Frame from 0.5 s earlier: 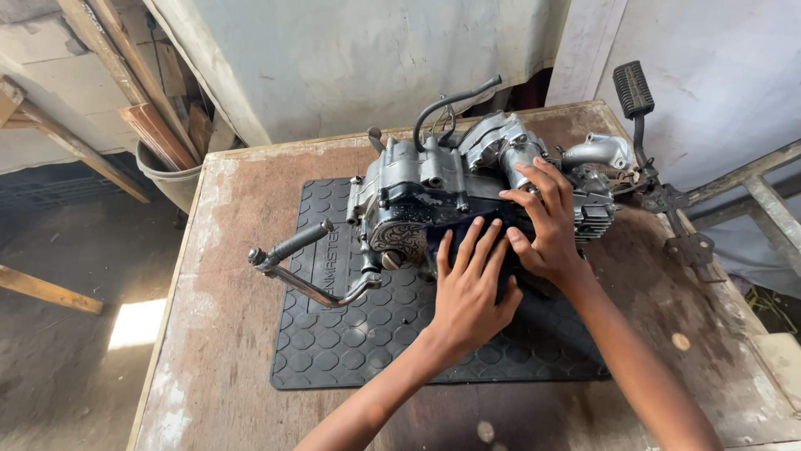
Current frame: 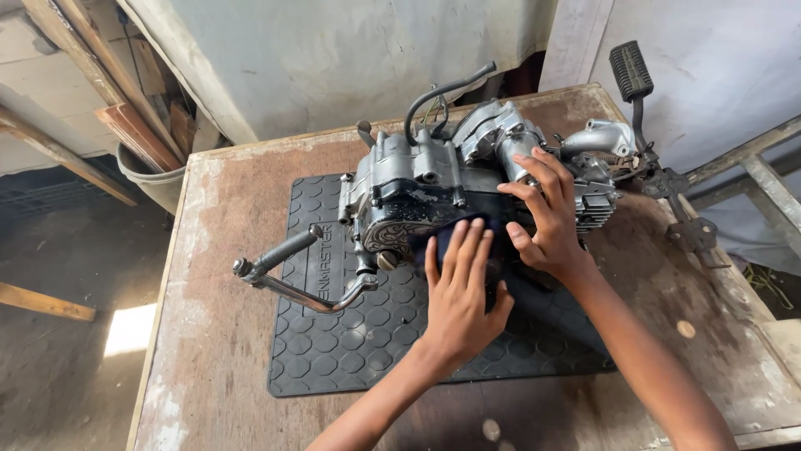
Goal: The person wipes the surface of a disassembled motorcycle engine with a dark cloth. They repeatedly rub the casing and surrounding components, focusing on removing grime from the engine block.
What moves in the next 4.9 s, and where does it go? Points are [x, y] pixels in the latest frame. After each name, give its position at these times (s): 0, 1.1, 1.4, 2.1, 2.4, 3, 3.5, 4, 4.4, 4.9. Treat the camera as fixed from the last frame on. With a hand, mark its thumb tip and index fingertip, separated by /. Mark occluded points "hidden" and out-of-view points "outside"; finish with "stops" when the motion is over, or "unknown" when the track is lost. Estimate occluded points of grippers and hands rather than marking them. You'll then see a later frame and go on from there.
dark blue cloth: [461, 243] [462, 233] [449, 252] [461, 238] [453, 255] [450, 268] [457, 250] [457, 238] [458, 237] [450, 250]
left hand: [500, 285]/[489, 229] [484, 285]/[480, 231] [473, 309]/[452, 261] [481, 291]/[478, 237] [480, 300]/[460, 258] [480, 314]/[466, 272] [485, 294]/[485, 250] [481, 279]/[491, 235] [482, 284]/[493, 234] [475, 301]/[475, 247]

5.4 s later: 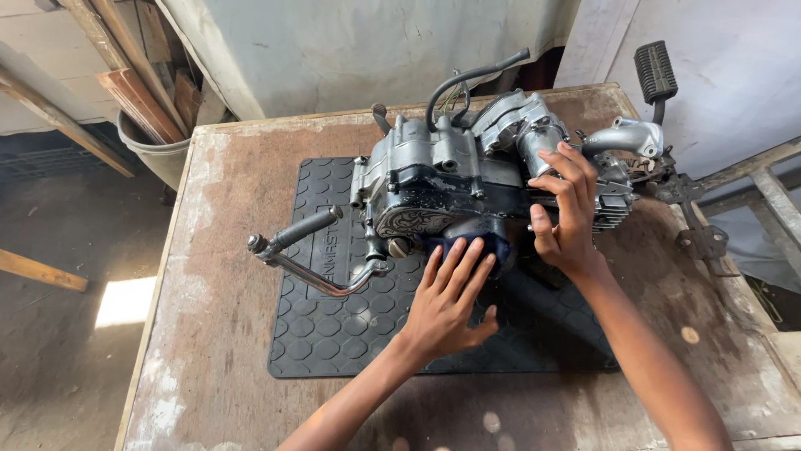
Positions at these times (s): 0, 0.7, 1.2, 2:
dark blue cloth: [463, 253] [469, 231] [465, 240] [480, 226]
left hand: [493, 303]/[497, 253] [499, 274]/[504, 226] [491, 286]/[480, 242] [518, 267]/[526, 231]

